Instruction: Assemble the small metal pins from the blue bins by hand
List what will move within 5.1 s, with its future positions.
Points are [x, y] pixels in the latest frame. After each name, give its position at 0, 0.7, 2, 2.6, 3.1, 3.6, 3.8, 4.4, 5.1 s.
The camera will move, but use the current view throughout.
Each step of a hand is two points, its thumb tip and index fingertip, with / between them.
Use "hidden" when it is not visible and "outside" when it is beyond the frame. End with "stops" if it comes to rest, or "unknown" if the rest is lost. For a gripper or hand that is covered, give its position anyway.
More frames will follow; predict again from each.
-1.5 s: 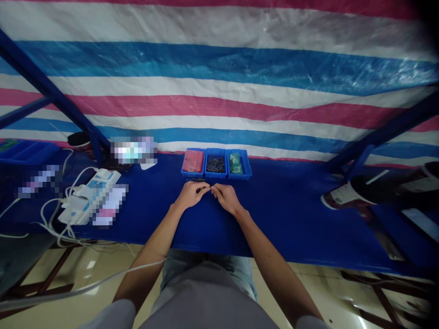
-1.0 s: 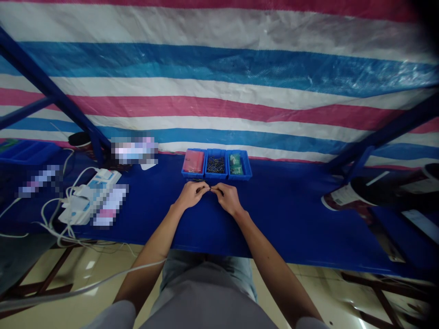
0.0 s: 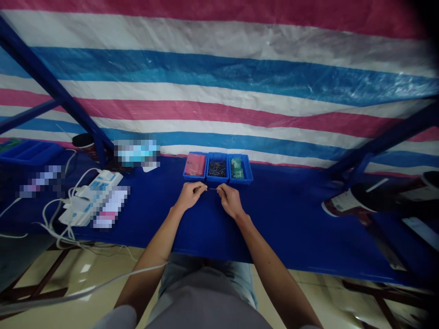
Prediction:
small metal pin with black end: [211, 189] [202, 189] [206, 187] [205, 185] [208, 188] [209, 188] stops
right hand: [219, 189]/[217, 194] [217, 186]/[214, 185] [212, 190]/[209, 191] [212, 189]/[210, 190] [210, 190]/[207, 190] [212, 188]/[210, 188] [212, 189]/[209, 189] [213, 189]/[208, 189] [213, 190]/[211, 193]

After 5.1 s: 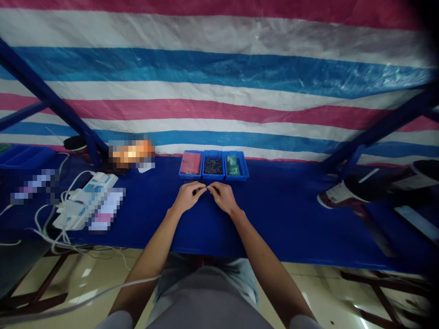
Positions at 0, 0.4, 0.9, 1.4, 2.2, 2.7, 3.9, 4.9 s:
left hand: [206, 188]/[208, 188] [205, 188]/[207, 191] [204, 188]/[207, 190] [205, 188]/[207, 189] [205, 189]/[207, 190] [205, 189]/[206, 190] [204, 188]/[204, 194] [198, 188]/[199, 186]
right hand: [209, 187]/[207, 191] [209, 188]/[206, 190] [210, 188]/[206, 189] [209, 188]/[206, 189] [209, 186]/[212, 195] [208, 187]/[208, 192] [208, 189]/[204, 189] [210, 180]/[206, 178]

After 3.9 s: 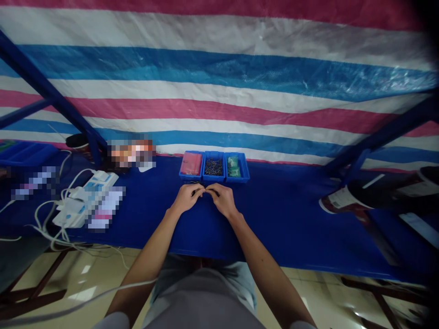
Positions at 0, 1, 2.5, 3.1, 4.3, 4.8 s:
left hand: [204, 189]/[204, 195] [198, 189]/[199, 187] [197, 185]/[199, 187] [201, 187]/[203, 189] stops
right hand: [208, 190]/[204, 190] [210, 181]/[206, 178] [205, 187]/[200, 185] stops

